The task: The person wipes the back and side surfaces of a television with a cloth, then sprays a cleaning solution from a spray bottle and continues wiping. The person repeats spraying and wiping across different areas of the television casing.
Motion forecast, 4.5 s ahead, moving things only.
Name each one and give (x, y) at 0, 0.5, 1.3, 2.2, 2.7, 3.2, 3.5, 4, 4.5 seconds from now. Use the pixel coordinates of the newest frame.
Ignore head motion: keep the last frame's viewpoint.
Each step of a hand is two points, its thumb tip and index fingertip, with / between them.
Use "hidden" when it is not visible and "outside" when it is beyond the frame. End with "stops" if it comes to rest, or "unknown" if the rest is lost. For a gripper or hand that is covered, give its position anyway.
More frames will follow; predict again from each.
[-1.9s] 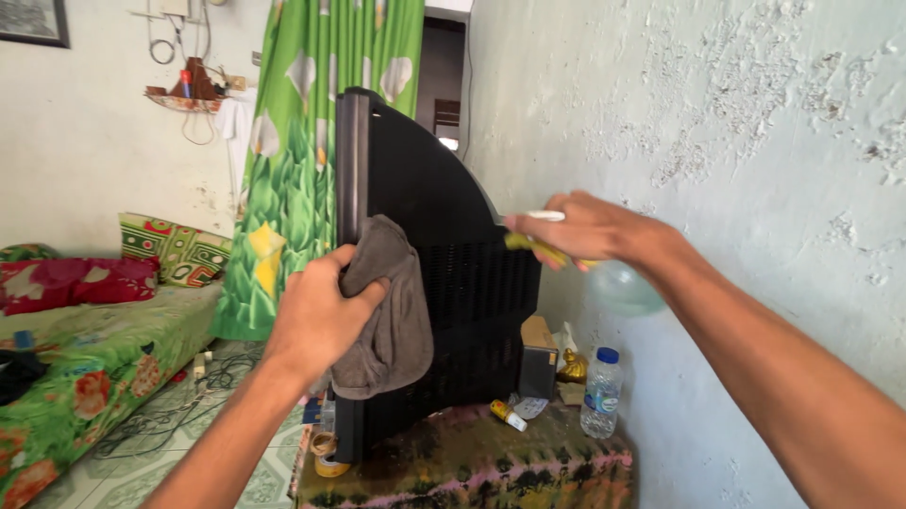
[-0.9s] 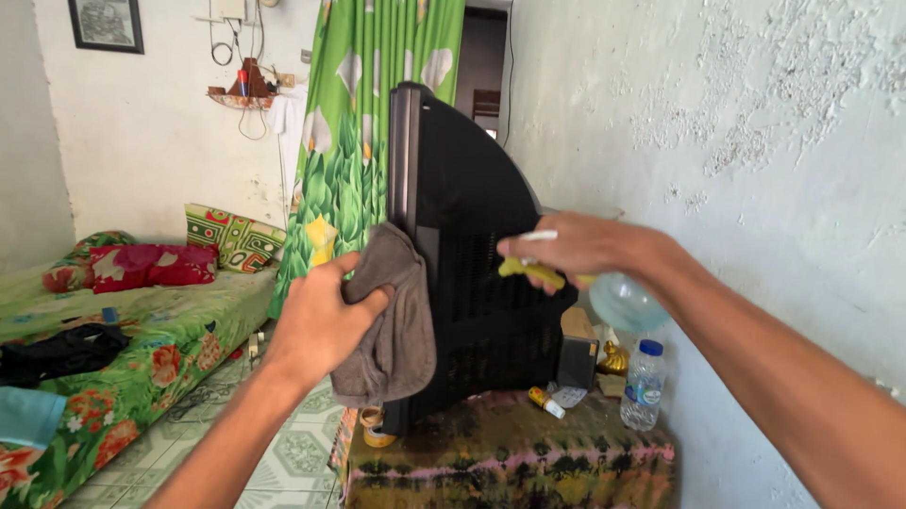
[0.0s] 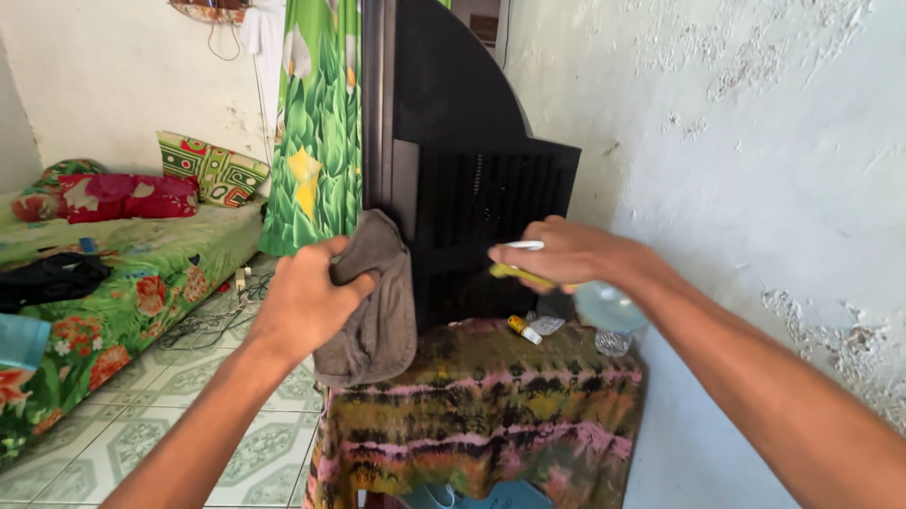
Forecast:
gray cloth: (372, 301) (396, 308) (418, 307) (366, 308) (428, 308) (492, 329) (508, 337) (512, 329) (522, 356)
spray bottle with yellow and white trigger: (587, 293) (616, 288) (642, 290) (586, 321) (575, 300) (623, 342) (616, 343) (625, 334) (625, 334)
left hand: (369, 278)/(351, 246) (393, 283)/(383, 260) (417, 281)/(400, 250) (362, 284)/(337, 253) (424, 281)/(408, 256) (491, 302)/(476, 282) (507, 309)/(491, 286) (509, 296)/(512, 298) (519, 330)/(508, 326)
right hand: (491, 256)/(548, 290) (529, 249)/(589, 282) (548, 254)/(609, 285) (489, 281)/(542, 313) (545, 230)/(546, 267) (601, 288)/(613, 295) (600, 297)/(612, 294) (533, 317)/(531, 304) (524, 328)/(533, 299)

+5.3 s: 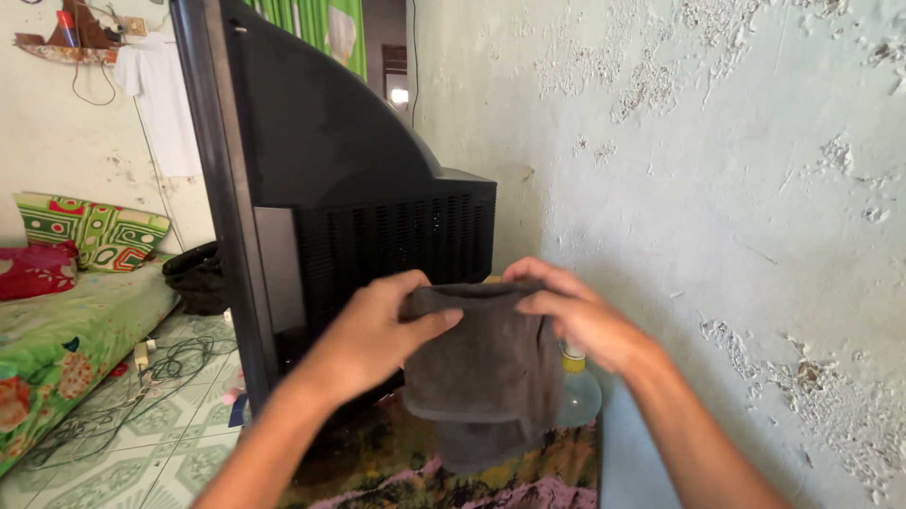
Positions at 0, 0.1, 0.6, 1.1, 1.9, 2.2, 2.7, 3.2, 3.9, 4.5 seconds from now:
gray cloth: (478, 368) (474, 367) (475, 368) (478, 348) (432, 225) (439, 232) (413, 233) (413, 232) (484, 224) (458, 233)
left hand: (457, 316)/(435, 324) (457, 311)/(433, 319) (458, 314)/(439, 308) (444, 280)/(465, 294) (325, 210)/(262, 103) (323, 213)/(264, 108) (324, 212)/(262, 106) (321, 210)/(263, 106) stops
right hand: (508, 309)/(502, 284) (488, 331)/(485, 303) (492, 302)/(486, 308) (466, 320)/(478, 286) (433, 245)/(432, 200) (441, 249)/(438, 204) (435, 249)/(426, 205) (429, 245)/(427, 204) (492, 232)/(493, 198) (473, 258)/(467, 220)

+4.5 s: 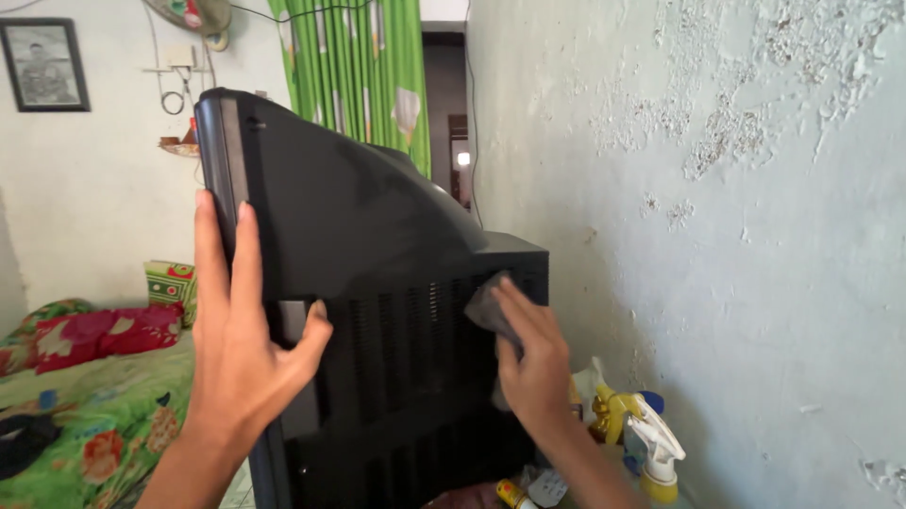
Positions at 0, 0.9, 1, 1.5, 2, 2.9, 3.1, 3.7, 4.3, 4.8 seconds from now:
gray cloth: (491, 314) (476, 312) (505, 304) (435, 318) (449, 283) (440, 290) (395, 320) (440, 245) (388, 294) (382, 217)
left hand: (313, 305)/(241, 204) (319, 311)/(247, 208) (315, 315)/(242, 213) (315, 317)/(235, 213) (313, 326)/(186, 224) (315, 330)/(189, 228) (324, 327)/(200, 231) (319, 310)/(201, 231) (282, 294)/(221, 233) (265, 292)/(228, 236)
right hand: (510, 343)/(501, 299) (491, 332)/(484, 291) (518, 311)/(511, 272) (465, 345)/(439, 296) (467, 305)/(458, 251) (448, 303)/(437, 258) (426, 331)/(398, 287) (447, 252)/(441, 209) (417, 314)/(373, 283) (409, 238)/(379, 194)

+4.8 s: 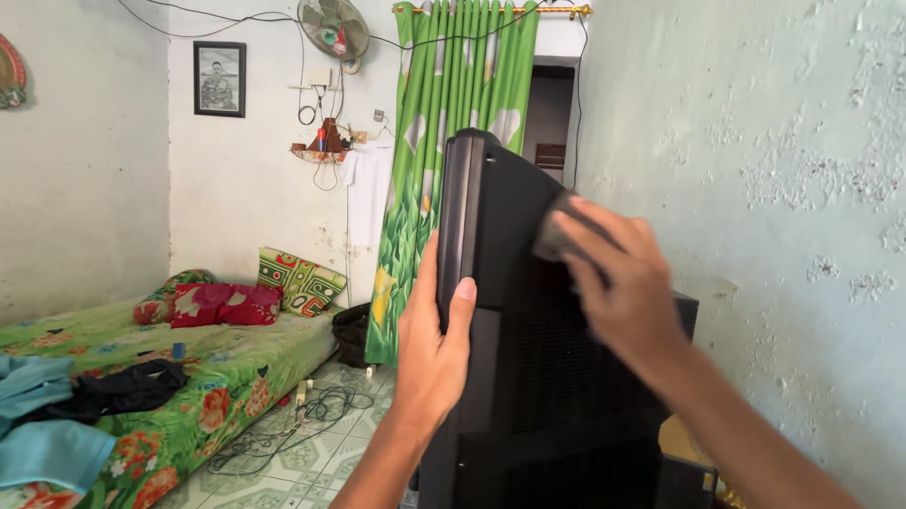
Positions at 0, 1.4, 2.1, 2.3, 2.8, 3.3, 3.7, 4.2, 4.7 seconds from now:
gray cloth: (558, 236) (511, 243) (501, 289) (512, 261) (498, 244) (504, 226) (494, 191) (493, 234) (541, 314)
left hand: (466, 282)/(434, 232) (462, 286)/(431, 239) (456, 284)/(429, 236) (454, 284)/(427, 236) (458, 284)/(438, 234) (433, 168)/(442, 135) (426, 168)/(441, 137) (438, 169)/(439, 133) (447, 170)/(442, 130)
right hand: (574, 257)/(564, 216) (530, 271)/(505, 234) (514, 329)/(489, 288) (528, 296)/(505, 256) (524, 275)/(495, 236) (528, 254)/(497, 216) (507, 202)/(488, 171) (511, 258)/(501, 218) (569, 340)/(545, 294)

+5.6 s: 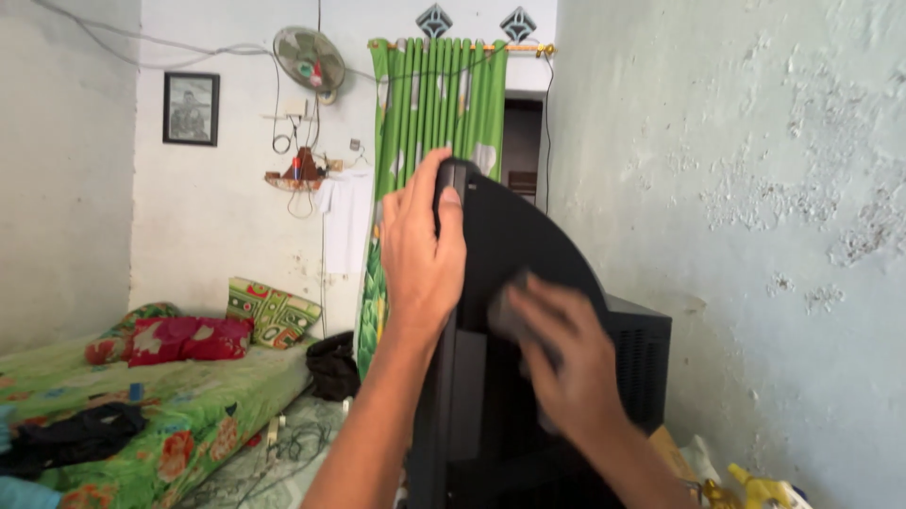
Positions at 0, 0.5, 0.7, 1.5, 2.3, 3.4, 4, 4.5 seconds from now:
gray cloth: (512, 317) (495, 310) (484, 313) (500, 314) (609, 315) (639, 325) (561, 369) (496, 362)
left hand: (447, 195)/(442, 151) (448, 191)/(442, 146) (448, 191)/(443, 146) (441, 191)/(433, 144) (461, 233)/(406, 171) (443, 313)/(397, 256) (450, 310)/(402, 257) (452, 306)/(406, 250)
right hand: (528, 336)/(514, 289) (522, 338)/(477, 302) (514, 348)/(477, 310) (525, 344)/(488, 302) (610, 303)/(614, 276) (624, 300)/(600, 288) (569, 373)/(571, 332) (519, 391)/(506, 339)

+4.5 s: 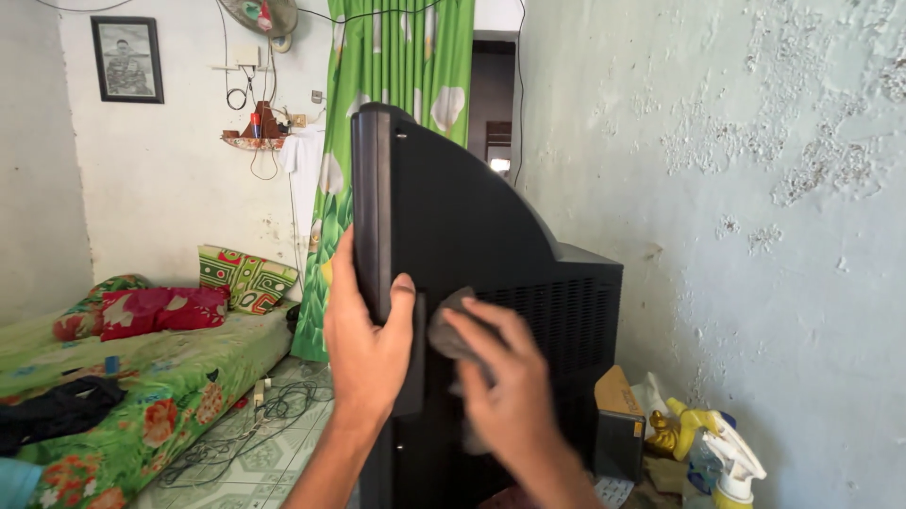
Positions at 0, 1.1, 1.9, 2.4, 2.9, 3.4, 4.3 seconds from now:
gray cloth: (453, 332) (497, 333) (560, 332) (600, 310) (604, 312) (599, 311) (613, 306)
right hand: (477, 359)/(461, 309) (504, 335)/(503, 298) (583, 343)/(574, 304) (605, 304)/(606, 276) (609, 314)/(605, 283) (611, 318)/(609, 282) (619, 305)/(619, 281)

